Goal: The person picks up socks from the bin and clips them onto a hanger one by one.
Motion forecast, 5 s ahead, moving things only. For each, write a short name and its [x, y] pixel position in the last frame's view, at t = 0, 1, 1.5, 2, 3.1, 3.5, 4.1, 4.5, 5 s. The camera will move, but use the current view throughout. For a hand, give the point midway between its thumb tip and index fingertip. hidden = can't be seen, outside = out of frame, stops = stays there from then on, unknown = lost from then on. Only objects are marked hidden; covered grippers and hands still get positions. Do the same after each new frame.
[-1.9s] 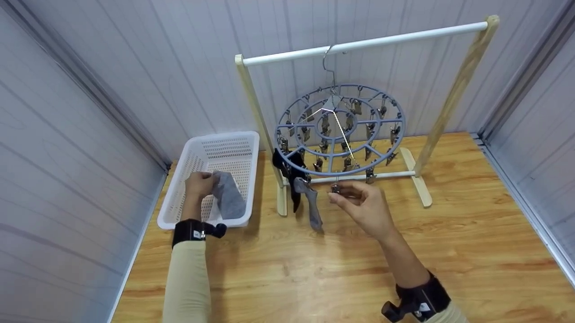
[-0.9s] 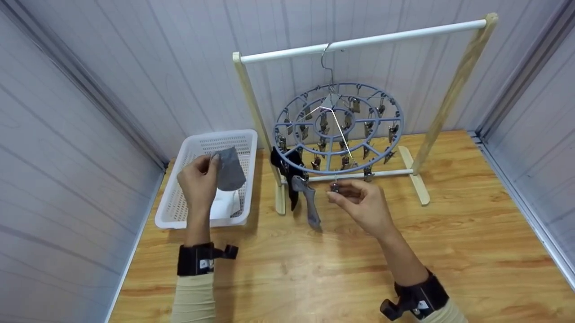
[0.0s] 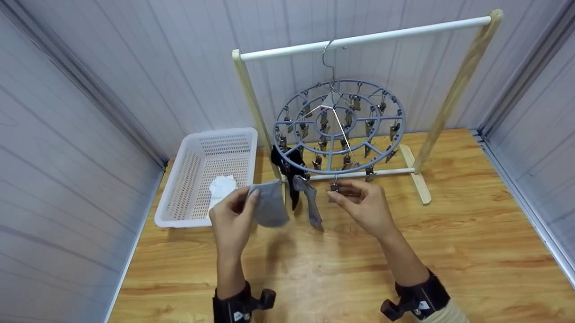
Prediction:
gray sock: [270, 204] [314, 219] [324, 222] [325, 218] [320, 213] [308, 213] [288, 210] [281, 207] [285, 213]
left hand: [254, 189] [307, 201] [313, 200] [315, 201] [309, 199] [297, 195] [274, 191] [268, 190] [275, 194]

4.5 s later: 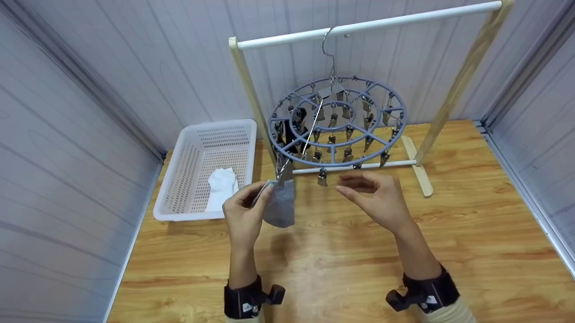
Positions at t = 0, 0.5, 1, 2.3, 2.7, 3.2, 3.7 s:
gray sock: [279, 204] [284, 210] [295, 213] [317, 202] stops
left hand: [267, 184] [274, 188] [289, 191] [271, 184] [248, 174] [228, 151] [225, 159]

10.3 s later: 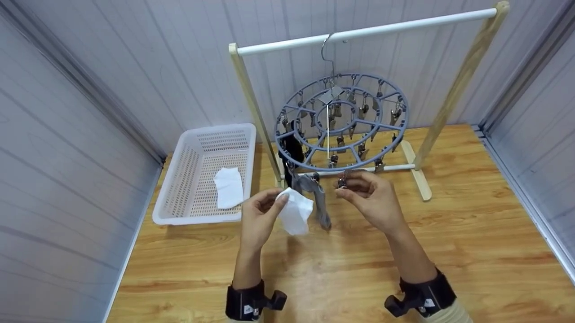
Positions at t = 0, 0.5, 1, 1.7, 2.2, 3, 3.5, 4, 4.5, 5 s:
white sock: [296, 211] [307, 213] [314, 216] [318, 220] [317, 219] [314, 220] [300, 214] [286, 209] [277, 208] [274, 208]
left hand: [283, 192] [298, 196] [307, 198] [311, 201] [310, 200] [306, 199] [290, 193] [273, 190] [262, 188] [259, 188]
right hand: [336, 184] [334, 188] [338, 189] [335, 192] [329, 194] [322, 190] [320, 190] [320, 195] [325, 194] [328, 186]

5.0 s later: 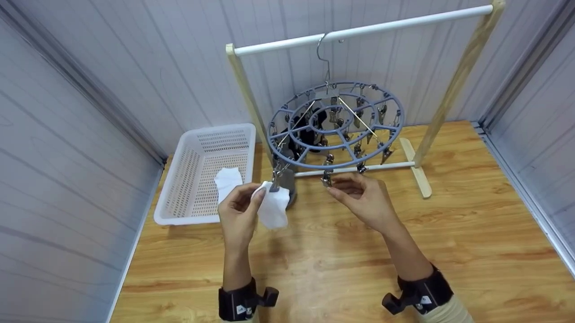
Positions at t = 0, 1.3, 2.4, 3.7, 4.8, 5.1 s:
white sock: [273, 206] [300, 205] [311, 198] stops
left hand: [259, 187] [282, 194] [275, 188] [261, 178] [233, 161] [224, 161]

